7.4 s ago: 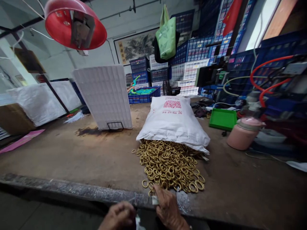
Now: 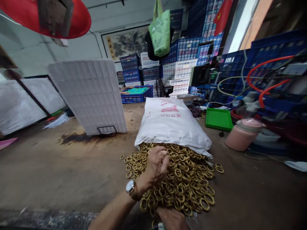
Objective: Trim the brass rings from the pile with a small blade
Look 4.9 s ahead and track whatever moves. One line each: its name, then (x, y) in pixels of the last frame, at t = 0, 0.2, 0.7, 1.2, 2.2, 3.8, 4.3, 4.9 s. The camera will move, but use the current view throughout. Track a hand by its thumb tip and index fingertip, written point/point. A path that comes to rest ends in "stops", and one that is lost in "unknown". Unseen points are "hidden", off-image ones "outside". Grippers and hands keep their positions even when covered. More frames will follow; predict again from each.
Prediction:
small blade with white-wrapped handle: hidden (158, 229) (160, 228) (174, 211) outside hidden outside outside
brass ring: (122, 157) (125, 157) (132, 157) (160, 213) outside hidden outside outside
left hand: (165, 156)/(167, 153) (132, 151)/(131, 147) (135, 158)/(135, 155) (157, 214)/(158, 205) outside/(174, 226) unknown

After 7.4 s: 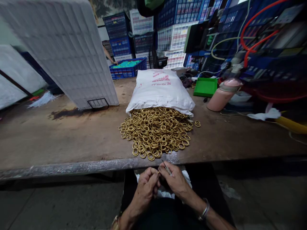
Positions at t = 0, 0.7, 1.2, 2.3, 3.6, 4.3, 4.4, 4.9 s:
small blade with white-wrapped handle: (167, 168) (161, 176) (160, 175) (160, 178) (150, 164) (162, 151) (164, 152) (161, 155)
brass ring: (159, 172) (157, 170) (154, 171) (153, 173) (139, 182) hidden hidden hidden
brass ring: hidden hidden hidden (157, 155) (149, 156) (155, 147) (155, 149) (150, 157)
left hand: (159, 171)/(159, 180) (157, 172)/(156, 179) (153, 173)/(155, 182) (152, 177)/(153, 185) (139, 176)/(143, 180) (145, 157)/(147, 156) (147, 154)/(147, 152) (153, 159)/(154, 164)
right hand: (160, 166)/(162, 174) (169, 182)/(161, 177) (170, 178)/(163, 175) (168, 184)/(160, 180) (159, 167)/(151, 161) (157, 150)/(156, 153) (157, 150)/(158, 155) (154, 154)/(158, 163)

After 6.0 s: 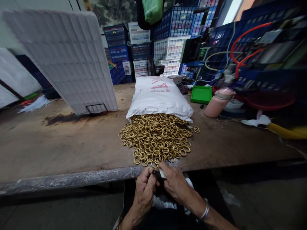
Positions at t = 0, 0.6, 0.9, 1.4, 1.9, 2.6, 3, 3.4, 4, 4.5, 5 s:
small blade with white-wrapped handle: (160, 174) (191, 150) (190, 149) (181, 159) (167, 170) (168, 166) (168, 166) (164, 173) (161, 174) (161, 174) (160, 176)
brass ring: (155, 171) (162, 177) (164, 178) (157, 187) hidden hidden hidden hidden hidden hidden hidden
brass ring: (187, 149) (189, 144) (189, 143) (178, 155) (158, 168) (160, 168) (160, 169) (159, 168) (156, 169) (155, 170) (154, 175)
left hand: (155, 172)/(156, 182) (160, 174)/(162, 181) (161, 174)/(162, 172) (160, 169)/(159, 175) (157, 168)/(159, 174) (160, 170)/(159, 179) (158, 170)/(160, 178) (155, 167)/(158, 175) (154, 169)/(157, 175) (155, 171)/(157, 179) (154, 177)/(156, 187)
right hand: (166, 178)/(158, 174) (191, 151)/(190, 150) (189, 149)/(190, 149) (182, 160)/(179, 158) (161, 169)/(161, 172) (161, 164)/(163, 171) (162, 163)/(163, 171) (166, 175)/(161, 176) (166, 178)/(159, 176) (165, 176)/(159, 176) (164, 180)/(161, 183)

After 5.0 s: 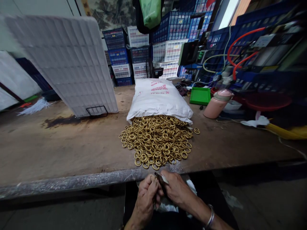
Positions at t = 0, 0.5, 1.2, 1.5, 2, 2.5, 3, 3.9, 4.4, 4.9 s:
small blade with white-wrapped handle: (162, 178) (173, 169) (171, 176) (172, 176) (164, 184) (165, 185) (162, 182) (164, 190) stops
brass ring: (156, 177) (158, 179) (159, 179) (160, 179) (158, 179) (159, 182) (159, 187) (158, 185) stops
left hand: (156, 179)/(158, 189) (156, 180)/(158, 189) (155, 176)/(158, 184) (155, 177)/(159, 184) (154, 176)/(156, 183) (156, 179)/(156, 188) (156, 181)/(156, 191) (155, 184)/(156, 193) (155, 184)/(155, 193) (153, 183)/(153, 192)
right hand: (165, 182)/(163, 185) (164, 171)/(161, 179) (161, 175)/(165, 185) (163, 175)/(165, 185) (165, 186)/(161, 186) (167, 186)/(162, 187) (170, 188)/(163, 185) (167, 190)/(162, 192) stops

